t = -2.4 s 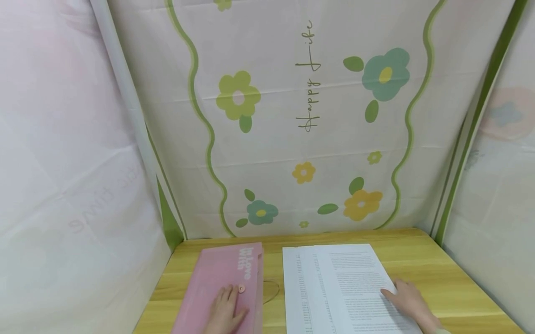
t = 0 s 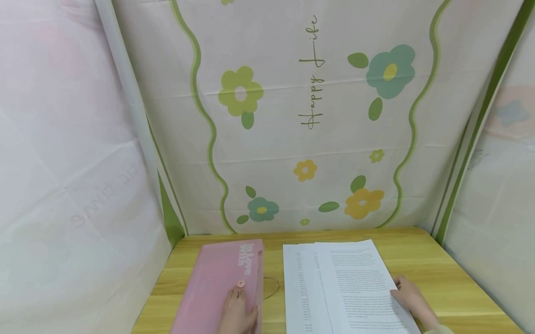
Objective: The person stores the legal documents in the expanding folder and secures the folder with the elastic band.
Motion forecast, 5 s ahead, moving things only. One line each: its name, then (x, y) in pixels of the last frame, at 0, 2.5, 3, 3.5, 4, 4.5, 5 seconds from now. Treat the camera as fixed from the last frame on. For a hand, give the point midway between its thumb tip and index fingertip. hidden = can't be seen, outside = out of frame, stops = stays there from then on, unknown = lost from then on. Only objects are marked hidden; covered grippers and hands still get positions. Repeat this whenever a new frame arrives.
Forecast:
pink expanding folder: (223, 284) (216, 283) stops
printed white document sheets: (359, 286) hidden hidden hidden (300, 275) (287, 277) (280, 278)
left hand: (249, 304) (239, 298) (238, 290) (234, 287) stops

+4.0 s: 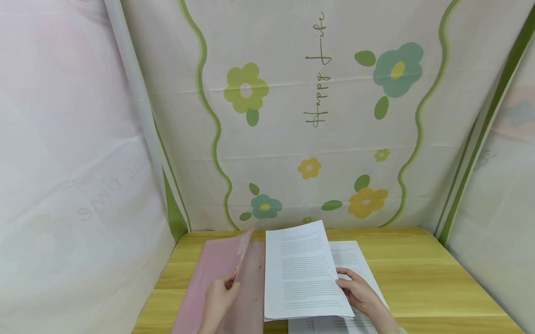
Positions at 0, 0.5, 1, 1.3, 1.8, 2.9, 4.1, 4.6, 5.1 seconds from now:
printed white document sheets: (302, 273) (289, 274) (282, 275) (279, 277) (271, 279) (263, 281) (254, 282) stops
right hand: (335, 280) (323, 279) (315, 280) (312, 281) (305, 279) (294, 281) (282, 283) (277, 282) (273, 282)

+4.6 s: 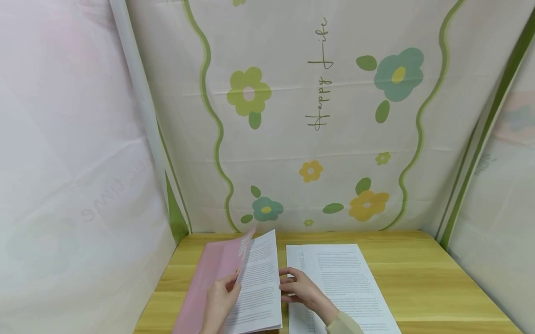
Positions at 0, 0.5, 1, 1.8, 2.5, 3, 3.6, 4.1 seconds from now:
right hand: (278, 285) (275, 284) (272, 282) (271, 280) (267, 280) (269, 282) (275, 281) (277, 282)

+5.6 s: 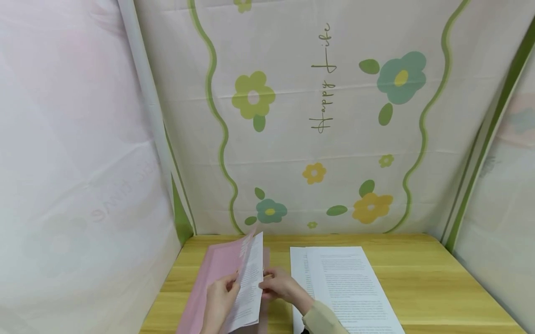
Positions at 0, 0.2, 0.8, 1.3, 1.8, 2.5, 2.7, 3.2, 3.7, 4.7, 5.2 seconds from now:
right hand: (257, 288) (253, 288) (245, 290) (241, 290) (252, 289) (283, 281) (294, 280) (319, 282) (342, 286) (373, 292) (379, 293)

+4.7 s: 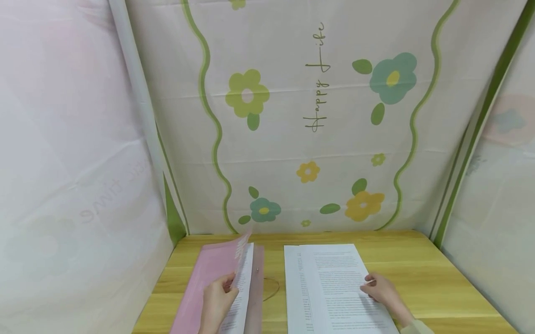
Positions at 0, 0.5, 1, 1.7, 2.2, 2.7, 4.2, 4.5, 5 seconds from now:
printed white document sheets: (339, 287) (339, 287) (339, 286) (340, 285) (339, 283) (337, 284) (334, 281) (329, 281) (321, 279)
right hand: (366, 288) (372, 289) (370, 293) (371, 295) (371, 294) (376, 287) (370, 280) (364, 281) (356, 281)

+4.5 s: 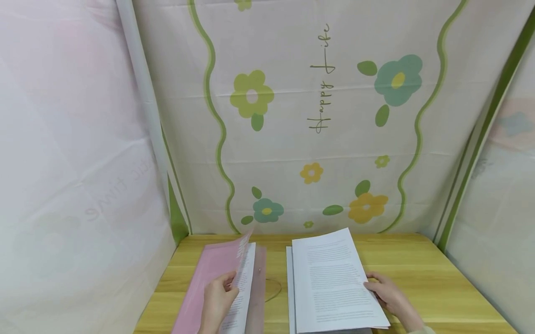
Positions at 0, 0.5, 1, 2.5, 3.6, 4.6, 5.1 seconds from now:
printed white document sheets: (332, 282) (324, 280) (312, 279) (289, 282) (285, 286) (278, 285) (277, 284)
right hand: (366, 283) (359, 283) (346, 281) (319, 282) (315, 286) (303, 283) (301, 282)

